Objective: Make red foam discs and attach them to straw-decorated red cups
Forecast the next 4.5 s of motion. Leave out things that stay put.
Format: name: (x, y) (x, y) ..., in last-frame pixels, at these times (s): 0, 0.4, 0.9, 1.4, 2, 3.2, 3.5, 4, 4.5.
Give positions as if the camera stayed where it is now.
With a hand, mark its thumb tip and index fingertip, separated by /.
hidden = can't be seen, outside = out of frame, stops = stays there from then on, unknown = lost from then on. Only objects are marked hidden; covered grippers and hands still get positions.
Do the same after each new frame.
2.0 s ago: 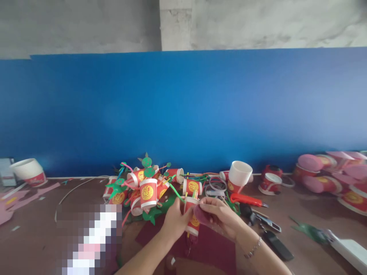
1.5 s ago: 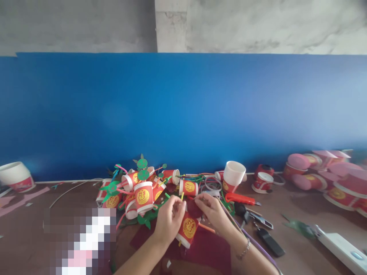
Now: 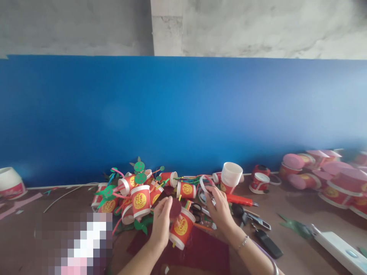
dark red foam disc: (175, 209) (176, 220) hidden hidden hidden hidden hidden hidden hidden
thin white tape roll: (207, 188) (194, 195) (193, 203) (193, 203) (194, 197) (191, 201) (195, 199) (208, 194) (207, 196)
small strip of white tape: hidden hidden hidden hidden hidden hidden (188, 210) (183, 202) (184, 203)
left hand: (172, 199)/(174, 206) (178, 211)/(178, 201) (181, 210)/(187, 198) (182, 209)/(185, 196) (185, 209)/(183, 213) (183, 207)/(182, 212) (184, 209)/(183, 214) (178, 201)/(180, 206) (181, 203)/(181, 207)
right hand: (207, 194)/(204, 191) (197, 205)/(194, 207) (195, 209)/(190, 210) (195, 210)/(190, 210) (194, 210)/(189, 212) (192, 207)/(189, 216) (192, 209)/(187, 213) (209, 192)/(205, 196) (210, 198)/(207, 202)

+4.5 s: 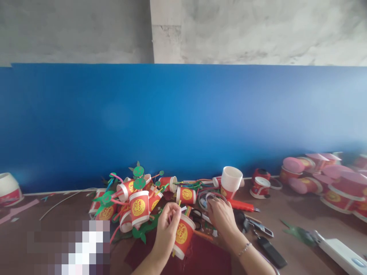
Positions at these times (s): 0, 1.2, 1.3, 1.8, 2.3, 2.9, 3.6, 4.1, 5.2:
red paper cup with straws: (182, 236) (188, 249) (188, 249) (186, 250) (187, 240) (188, 242) (189, 243) (190, 243) (192, 241)
small strip of white tape: (183, 209) (187, 216) (187, 216) (186, 216) (185, 216) (185, 217) hidden hidden hidden
left hand: (180, 209)/(180, 213) (183, 225)/(189, 214) (181, 221)/(186, 214) (184, 219)/(187, 227) (184, 219)/(185, 224) (184, 221)/(187, 223) (185, 220)/(188, 226) (186, 223)/(192, 229) (184, 222)/(186, 233)
right hand: (210, 203)/(207, 207) (189, 212)/(194, 207) (190, 211)/(196, 205) (189, 212)/(192, 209) (190, 215)/(190, 221) (191, 217)/(192, 222) (191, 214)/(193, 219) (194, 219)/(191, 214) (189, 218)/(184, 218)

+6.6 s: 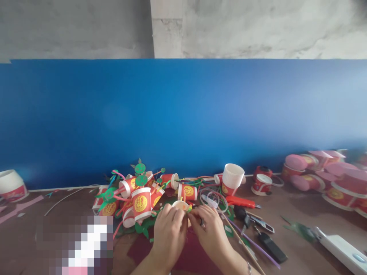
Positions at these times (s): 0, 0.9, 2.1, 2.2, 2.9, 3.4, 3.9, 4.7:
red paper cup with straws: (181, 212) (182, 215) (182, 215) (182, 214) (183, 216) (183, 215) (187, 218) (185, 212)
left hand: (183, 215)/(185, 220) (185, 217)/(187, 221) (185, 216)/(188, 219) (184, 216)/(188, 218) (185, 212)/(185, 215) (184, 220)/(189, 221) (187, 213)/(185, 220) (183, 205)/(179, 209)
right hand: (191, 214)/(191, 223) (193, 217)/(194, 227) (195, 218)/(194, 226) (194, 218)/(194, 226) (194, 215)/(194, 222) (195, 218)/(197, 230) (201, 211)/(203, 220) (187, 232)/(179, 230)

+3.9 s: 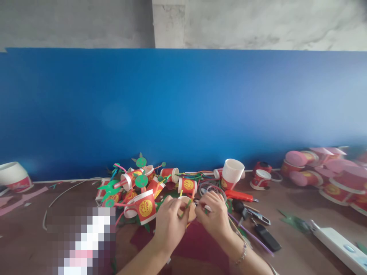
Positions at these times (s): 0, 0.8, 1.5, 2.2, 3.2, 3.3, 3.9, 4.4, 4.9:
red paper cup with straws: (187, 210) (186, 205) (194, 221) (195, 236) (193, 240) (194, 241) (196, 245) (196, 246) (195, 250)
dark red foam disc: hidden hidden (186, 211) (199, 196) (196, 202) (196, 203) (194, 206) stops
left hand: (187, 205)/(186, 212) (184, 198)/(179, 201) (183, 196)/(179, 200) (192, 206)/(188, 208) (191, 212)/(191, 211) (192, 213)/(192, 213) (196, 219)/(197, 215) (196, 220)/(197, 215) (198, 213)/(199, 217)
right hand: (201, 204)/(203, 212) (187, 223)/(179, 221) (192, 211)/(190, 216) (202, 192)/(203, 202) (199, 196)/(196, 192) (198, 198)/(195, 196) (196, 200)/(192, 199) stops

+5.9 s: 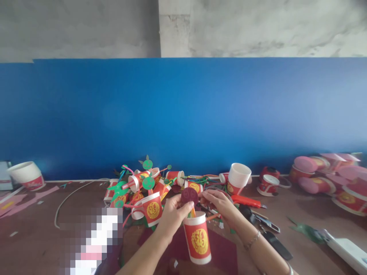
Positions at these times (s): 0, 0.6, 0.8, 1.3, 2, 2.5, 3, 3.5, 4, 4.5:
red paper cup with straws: (197, 238) (192, 218) (193, 216) (193, 236) (192, 231) (194, 226) (192, 228) (194, 240) (186, 247) outside
dark red foam disc: (189, 197) (179, 189) (179, 188) (181, 203) (183, 203) (183, 204) (187, 208) (186, 206) (181, 204) (185, 257)
left hand: (195, 201)/(196, 200) (186, 189)/(186, 189) (186, 187)/(186, 190) (187, 203)/(188, 208) (190, 203)/(190, 205) (189, 206)/(189, 204) (189, 212)/(190, 208) (189, 209)/(188, 206) (186, 207)/(185, 206) (194, 253)/(186, 248)
right hand: (203, 190)/(199, 197) (205, 189)/(200, 186) (195, 211)/(191, 202) (189, 247)/(184, 223) (186, 243)/(189, 214) (193, 233)/(194, 212) (206, 219)/(203, 218) (205, 220)/(202, 224) (202, 218)/(198, 216) (196, 221)/(191, 213)

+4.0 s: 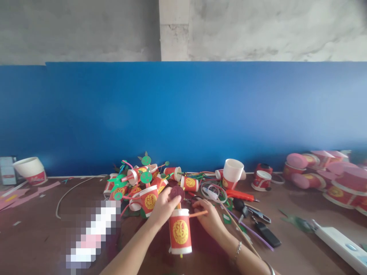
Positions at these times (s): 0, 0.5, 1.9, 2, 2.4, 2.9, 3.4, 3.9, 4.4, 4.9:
red paper cup with straws: (180, 232) (200, 261) (196, 264) stops
dark red foam disc: (177, 194) (179, 241) (188, 232) stops
thin white tape roll: hidden hidden (210, 191) (210, 191) (210, 191) (209, 191) (200, 199) (195, 205) stops
left hand: (181, 196)/(180, 196) (187, 236)/(180, 233) (182, 205)/(185, 207) (181, 204)/(183, 206) (180, 202)/(183, 201) (181, 203)/(183, 205) (181, 201)/(183, 203) (185, 204)/(184, 207) (184, 206)/(187, 206) (183, 204)/(185, 198)
right hand: (197, 209)/(194, 208) (191, 212)/(187, 205) (192, 206)/(192, 213) (193, 205)/(191, 211) (212, 197)/(206, 188) (215, 196)/(208, 186) (201, 202)/(196, 196) (195, 207)/(191, 202) stops

